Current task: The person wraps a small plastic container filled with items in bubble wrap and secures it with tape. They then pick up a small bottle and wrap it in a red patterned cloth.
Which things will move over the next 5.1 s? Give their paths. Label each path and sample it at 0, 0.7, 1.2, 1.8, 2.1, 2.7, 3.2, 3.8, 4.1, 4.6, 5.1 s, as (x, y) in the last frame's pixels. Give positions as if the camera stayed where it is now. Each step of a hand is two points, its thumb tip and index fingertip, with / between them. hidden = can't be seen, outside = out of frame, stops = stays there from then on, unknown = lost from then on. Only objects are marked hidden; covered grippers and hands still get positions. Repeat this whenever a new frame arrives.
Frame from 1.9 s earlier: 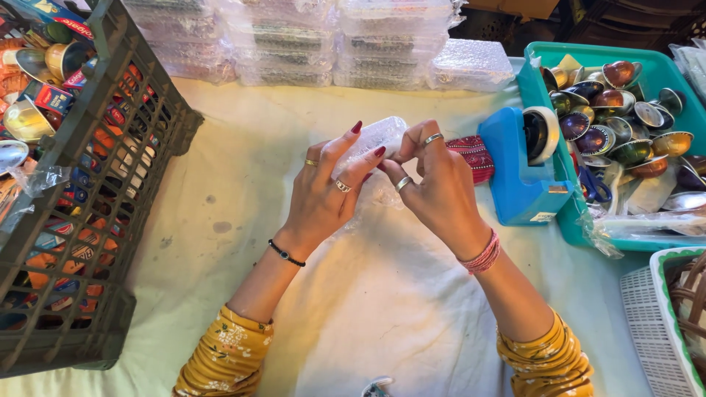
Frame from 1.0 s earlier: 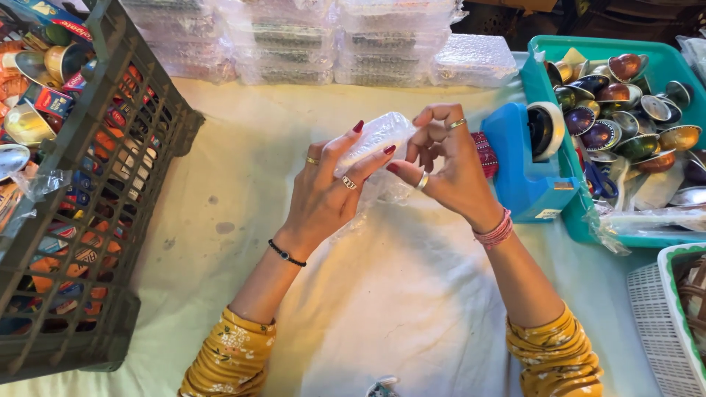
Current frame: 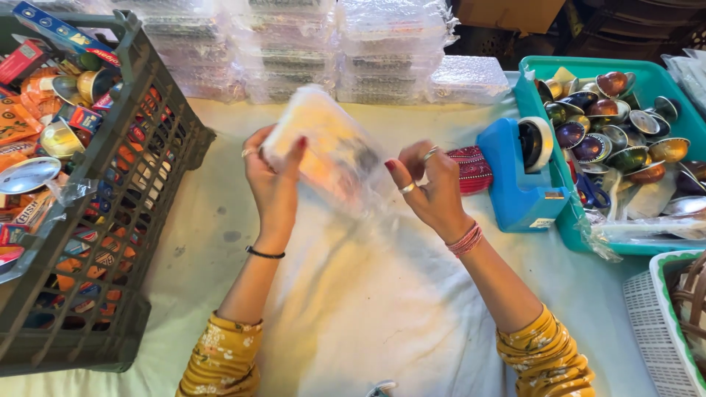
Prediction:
bubble-wrapped plastic container: (324, 152) (340, 153) (382, 187) (369, 184) (366, 183) (370, 181) (373, 189) (363, 192) (361, 190) (363, 187) (374, 194)
left hand: (313, 146)/(288, 127) (309, 177)/(311, 164) (324, 179)/(347, 172) (351, 192)/(334, 167) (354, 192)/(329, 166) (356, 192)/(330, 161) (361, 205)/(335, 165) (362, 207)/(358, 173) (361, 207)/(351, 164) (363, 210)/(335, 164) (365, 206)/(322, 164)
right hand: (390, 165)/(408, 152) (380, 191)/(408, 152) (431, 161)/(441, 142) (443, 164)/(422, 150) (392, 181)/(399, 169) (414, 166)/(407, 163) (405, 169)/(418, 155) (370, 188)/(375, 165) (386, 209)/(366, 174) (374, 229)/(349, 193) (411, 178)/(416, 153)

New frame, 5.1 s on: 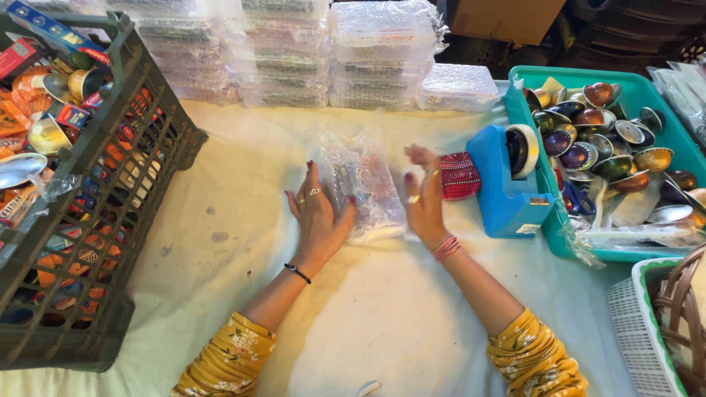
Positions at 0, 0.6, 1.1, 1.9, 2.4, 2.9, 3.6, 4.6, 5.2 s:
bubble-wrapped plastic container: (364, 195) (366, 202) (366, 210) (395, 178) (390, 180) (397, 178) (390, 180) (396, 179) (387, 184)
left hand: (355, 207)/(312, 165) (340, 186)/(315, 161) (354, 194)/(350, 170) (393, 151)/(389, 139) (391, 155)/(391, 142) (401, 156)/(397, 147) (386, 151)/(388, 141) (366, 182)/(374, 109) (383, 185)/(379, 170)
right hand: (401, 179)/(406, 154) (395, 174)/(402, 163) (390, 177)/(386, 164) (422, 156)/(437, 134) (415, 166)/(419, 163) (430, 153)/(442, 150) (418, 170)/(401, 162) (423, 150)/(419, 156) (408, 163)/(408, 168)

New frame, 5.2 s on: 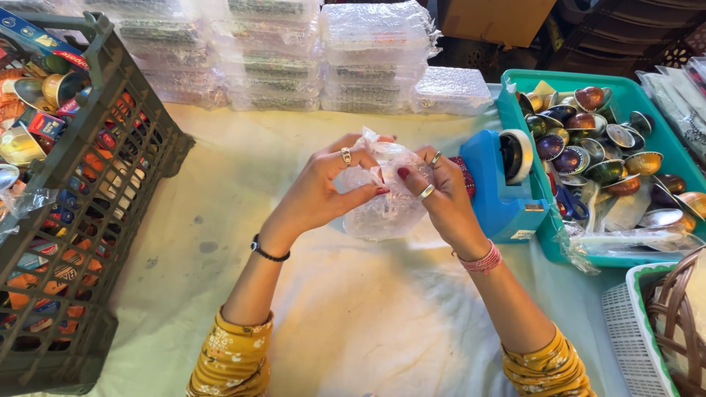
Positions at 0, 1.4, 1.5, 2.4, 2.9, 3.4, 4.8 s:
bubble-wrapped plastic container: (383, 193) (389, 190) (391, 189) (392, 196) (391, 197) (394, 205) (395, 205)
left hand: (379, 194)/(375, 179) (328, 140)/(337, 98) (332, 149)/(331, 111) (384, 175)/(391, 165) (382, 169)/(383, 141) (386, 181)/(375, 163) (389, 170)/(394, 169)
right hand: (404, 171)/(404, 175) (399, 176)/(410, 172) (405, 173)/(415, 171) (399, 178)/(406, 177) (420, 169)/(424, 165) (404, 183)/(422, 156) (405, 190)/(412, 162)

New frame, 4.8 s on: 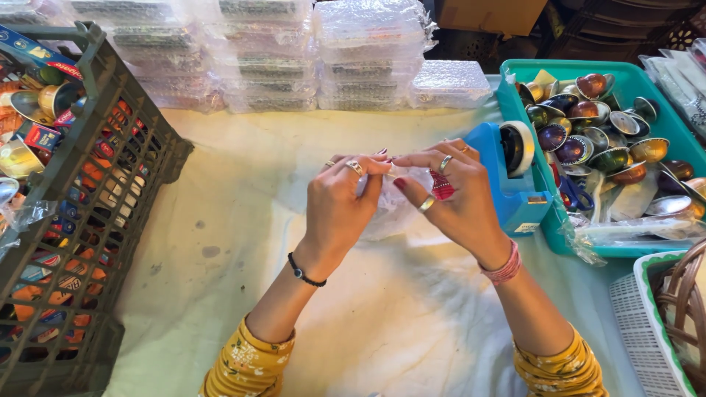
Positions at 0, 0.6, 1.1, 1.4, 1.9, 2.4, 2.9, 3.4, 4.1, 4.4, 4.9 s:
bubble-wrapped plastic container: (386, 203) (392, 203) (382, 202) (379, 203) (379, 204) (381, 190) stops
strip of clear tape: hidden hidden hidden hidden hidden hidden hidden (530, 166) (535, 165) (539, 180) (537, 186)
left hand: (379, 168)/(383, 167) (384, 178)/(384, 142) (378, 172)/(388, 156) (372, 184)/(390, 160) (380, 189)/(388, 155) (374, 184)/(378, 150) (375, 184)/(382, 148) (376, 184)/(380, 148) stops
right hand: (395, 187)/(401, 160) (407, 173)/(403, 157) (403, 195)/(394, 168) (401, 199)/(396, 167) (398, 188)/(395, 162) (573, 135)/(580, 123) (526, 179)/(539, 188) (538, 172)/(544, 181) (545, 173)/(548, 172) (547, 187)/(545, 170) (548, 198)/(550, 179)

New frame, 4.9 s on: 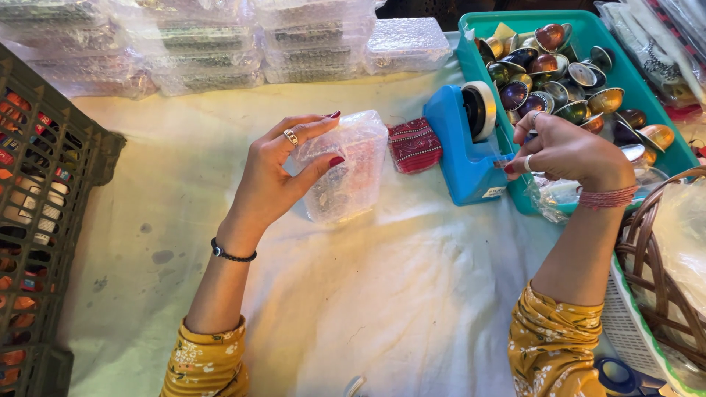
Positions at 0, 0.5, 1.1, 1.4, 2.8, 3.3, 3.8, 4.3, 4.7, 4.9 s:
bubble-wrapped plastic container: (346, 168) (347, 169) (348, 169) (362, 173) (377, 175) (378, 179) (373, 181) stops
strip of clear tape: (506, 152) (507, 158) (502, 157) (411, 143) (400, 146) hidden hidden hidden hidden hidden
left hand: (338, 161)/(335, 118) (339, 161)/(336, 118) (340, 162)/(337, 119) (358, 177)/(361, 137) (379, 193)/(382, 152) (386, 198)/(386, 148) (379, 199)/(384, 155) stops
right hand: (517, 164)/(518, 144) (507, 175)/(518, 152) (507, 174)/(518, 144) (408, 159)/(431, 123) (392, 157)/(411, 133) (396, 154)/(413, 147) (392, 157)/(406, 148) (388, 166)/(412, 152) stops

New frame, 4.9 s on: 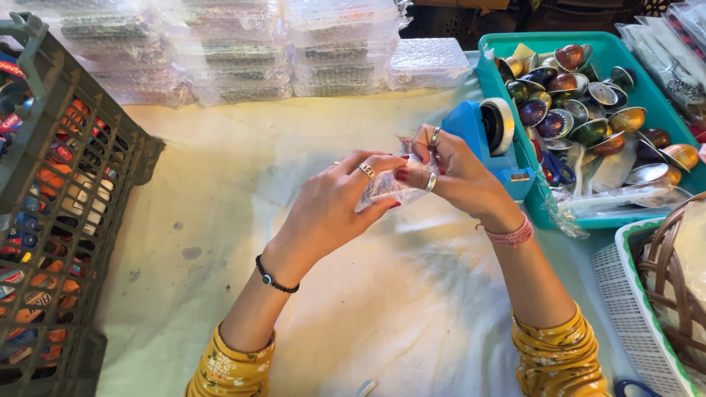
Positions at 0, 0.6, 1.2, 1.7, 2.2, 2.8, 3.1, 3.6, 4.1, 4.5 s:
bubble-wrapped plastic container: (387, 189) (384, 197) (349, 143) (360, 131) (355, 138) (326, 165) (324, 178) (331, 178) (338, 172) outside
left hand: (397, 204)/(401, 161) (391, 227)/(390, 158) (308, 129)/(300, 119) (348, 157)/(272, 95) (242, 109)/(294, 107) (293, 159)/(275, 127) (277, 157)/(276, 156) (298, 170)/(281, 151) (292, 166)/(289, 158) (302, 169)/(289, 154)
right hand: (398, 172)/(428, 163) (385, 189)/(416, 172) (422, 141)/(426, 111) (404, 165)/(418, 119) (407, 160)/(431, 126) (349, 202)/(385, 136) (341, 217)/(362, 152) (352, 209)/(343, 178) (358, 197)/(344, 167) (404, 30)/outside

